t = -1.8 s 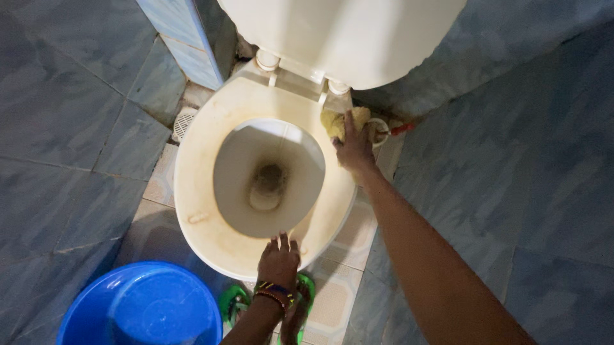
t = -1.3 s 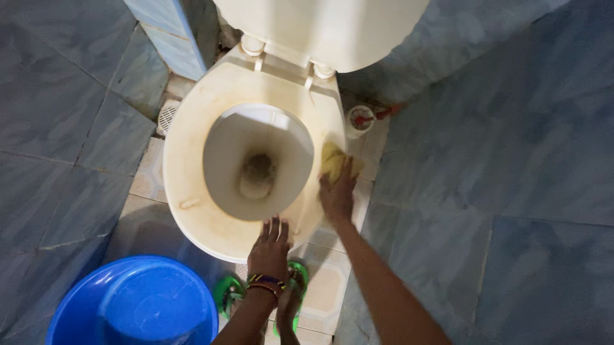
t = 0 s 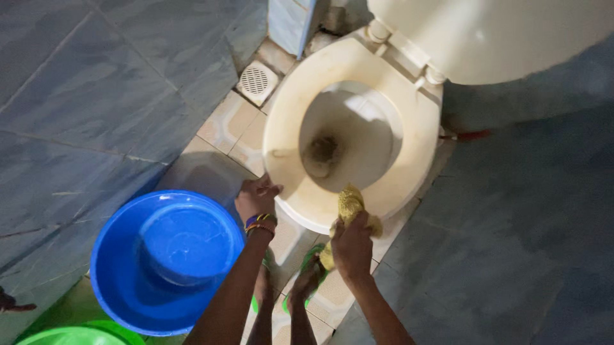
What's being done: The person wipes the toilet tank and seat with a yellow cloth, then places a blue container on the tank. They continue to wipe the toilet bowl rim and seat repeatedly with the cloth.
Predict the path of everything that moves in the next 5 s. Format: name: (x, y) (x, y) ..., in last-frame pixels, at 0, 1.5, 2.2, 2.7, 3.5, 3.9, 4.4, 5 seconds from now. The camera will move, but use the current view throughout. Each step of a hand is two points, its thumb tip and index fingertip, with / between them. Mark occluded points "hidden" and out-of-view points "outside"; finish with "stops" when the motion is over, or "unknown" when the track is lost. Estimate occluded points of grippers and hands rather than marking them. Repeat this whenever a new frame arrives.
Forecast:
yellow cloth: (350, 216) (241, 212) (268, 195) (314, 252) (318, 252) (315, 249) (322, 266) (321, 267)
cream toilet seat: (351, 136) (343, 153) (348, 159) (352, 171) (353, 163) (353, 162) (354, 157) (357, 152)
cream toilet lid: (485, 34) (485, 34) (485, 34) outside outside outside stops
left hand: (280, 187)/(267, 182) (249, 217)/(241, 208) (278, 218)/(259, 203) (311, 258)/(289, 212) (312, 264)/(288, 211) (308, 266)/(285, 213) (317, 270)/(291, 222) (316, 273)/(295, 222)
right hand: (338, 221)/(359, 215) (274, 228)/(294, 186) (312, 214)/(343, 167) (553, 69)/(579, 63) (582, 48)/(582, 53) (451, 144)/(501, 121) (349, 244)/(397, 211) (355, 241)/(400, 205)

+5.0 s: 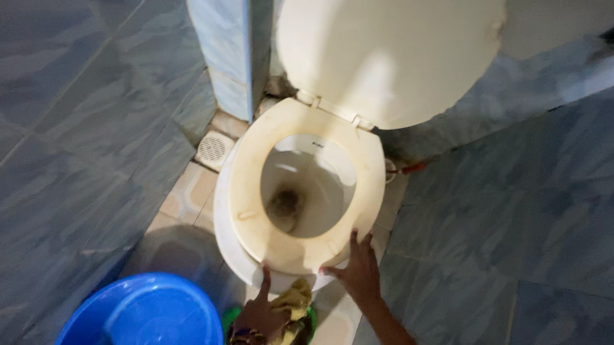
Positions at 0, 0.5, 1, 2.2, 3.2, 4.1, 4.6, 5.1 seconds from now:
yellow cloth: (293, 305) (280, 318) (277, 308) (294, 245) (309, 214) (305, 218) (311, 240) (283, 256)
cream toilet seat: (307, 187) (304, 178) (300, 183) (304, 188) (317, 176) (310, 176) (302, 178) (302, 178)
cream toilet lid: (389, 48) (389, 48) (389, 48) (389, 48) (366, 50) (359, 47) (380, 46) (380, 46)
left hand: (289, 312)/(262, 263) (274, 335)/(244, 285) (276, 308)/(242, 272) (300, 236)/(267, 192) (314, 210)/(283, 174) (312, 210)/(280, 180) (305, 216)/(298, 218) (235, 252)/(223, 241)
right hand: (320, 271)/(357, 229) (305, 241)/(331, 211) (261, 269)/(284, 226) (398, 108)/(419, 88) (411, 97)/(419, 93) (417, 91)/(419, 92) (319, 199)/(326, 190) (279, 253)/(303, 233)

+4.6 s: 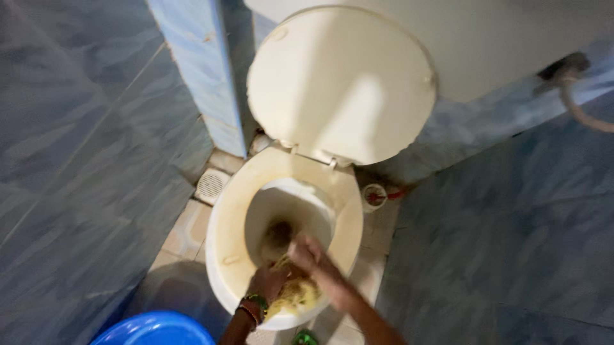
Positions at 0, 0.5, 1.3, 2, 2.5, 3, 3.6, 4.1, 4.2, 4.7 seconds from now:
yellow cloth: (294, 293) (263, 317) (180, 246) outside outside (302, 338) (301, 327) (349, 252) (350, 249) (323, 336)
cream toilet seat: (289, 228) (289, 228) (289, 228) (289, 228) (289, 228) (289, 228) (289, 228) (276, 228) (276, 226) (282, 233)
left hand: (288, 266)/(284, 265) (220, 310)/(208, 296) (172, 304)/(171, 303) (206, 333)/(208, 327) (236, 309)/(218, 307) (228, 319)/(205, 311) (260, 316)/(249, 284) (266, 314)/(261, 289) (266, 315)/(261, 290) (274, 327)/(269, 277)
right hand: (294, 255)/(307, 237) (257, 315)/(284, 287) (169, 263)/(184, 225) outside/(248, 342) outside/(246, 334) outside/(300, 325) (299, 327)/(317, 306) (347, 261)/(353, 245) (349, 260)/(354, 243) (321, 340)/(329, 293)

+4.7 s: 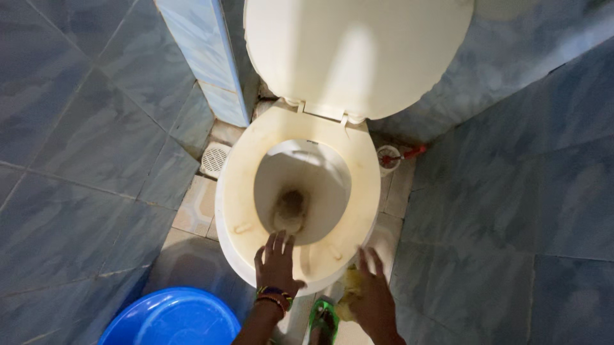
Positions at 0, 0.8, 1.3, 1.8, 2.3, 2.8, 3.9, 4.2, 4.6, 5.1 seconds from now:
yellow cloth: (351, 290) (361, 274) (363, 269) (363, 271) (364, 270) (364, 270) (375, 227) (374, 92) outside (308, 65)
cream toilet seat: (301, 192) (299, 191) (296, 191) (296, 189) (298, 189) (298, 187) (292, 177) stops
cream toilet lid: (357, 46) (357, 46) (357, 46) (357, 46) (357, 46) (357, 46) (357, 46) (357, 46) (334, 30) (354, 12)
left hand: (300, 286)/(291, 238) (285, 280)/(292, 240) (287, 285)/(291, 240) (289, 286)/(292, 238) (291, 285)/(293, 237) (290, 284)/(294, 236) (267, 245)/(240, 205) (280, 107)/(248, 78) outside outside
right hand: (349, 295)/(354, 249) (327, 280)/(312, 239) (329, 276)/(311, 237) (329, 276)/(313, 237) (329, 273)/(314, 235) (330, 273)/(315, 234) (397, 212)/(395, 208) (395, 89)/(397, 93) outside (299, 72)/(292, 62)

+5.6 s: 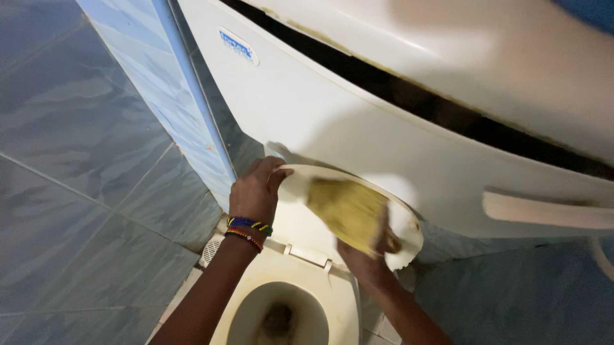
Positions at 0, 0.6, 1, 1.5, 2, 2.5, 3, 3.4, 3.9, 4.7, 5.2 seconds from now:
yellow cloth: (349, 213) (369, 249) (299, 184) (324, 250) (407, 312) (411, 287) outside outside outside outside outside
cream toilet seat: (283, 307) (283, 307) (283, 307) (283, 307) (283, 307) (283, 307) (283, 307) (294, 333) outside outside outside
cream toilet lid: (338, 218) (334, 212) (337, 207) (336, 207) (346, 207) (350, 209) (358, 211) stops
left hand: (286, 166)/(281, 161) (281, 162)/(278, 154) (273, 160)/(277, 146) (277, 160)/(276, 152) (280, 176)/(265, 160) (251, 202)/(250, 197) (256, 344)/(215, 315) outside outside outside outside
right hand: (340, 229)/(346, 216) (374, 268)/(374, 256) (290, 201)/(292, 190) (336, 255)/(324, 246) (408, 267)/(414, 253) (414, 252)/(416, 252) outside outside outside outside outside

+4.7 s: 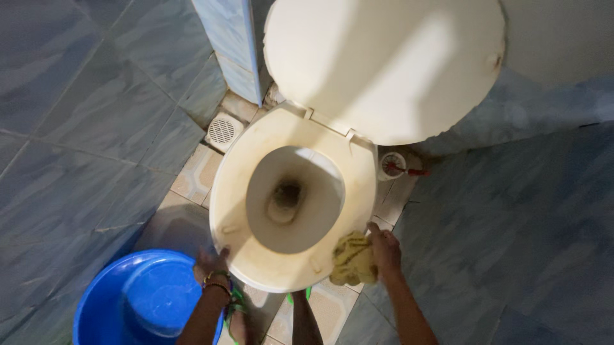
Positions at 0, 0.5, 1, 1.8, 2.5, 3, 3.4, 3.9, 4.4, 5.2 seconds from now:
yellow cloth: (353, 260) (312, 285) (256, 296) outside (133, 313) outside outside outside outside hidden
cream toilet seat: (294, 199) (299, 207) (293, 203) (279, 216) stops
left hand: (231, 246)/(205, 244) (238, 270)/(236, 271) (239, 261)/(239, 268) (160, 322)/(176, 319) (154, 277)/(149, 268) (140, 317)/(122, 278) (199, 334)/(218, 288) outside outside unknown
right hand: (366, 225)/(372, 237) (292, 295)/(315, 281) (225, 291)/(243, 274) outside outside/(129, 301) outside/(142, 339) outside outside outside unknown

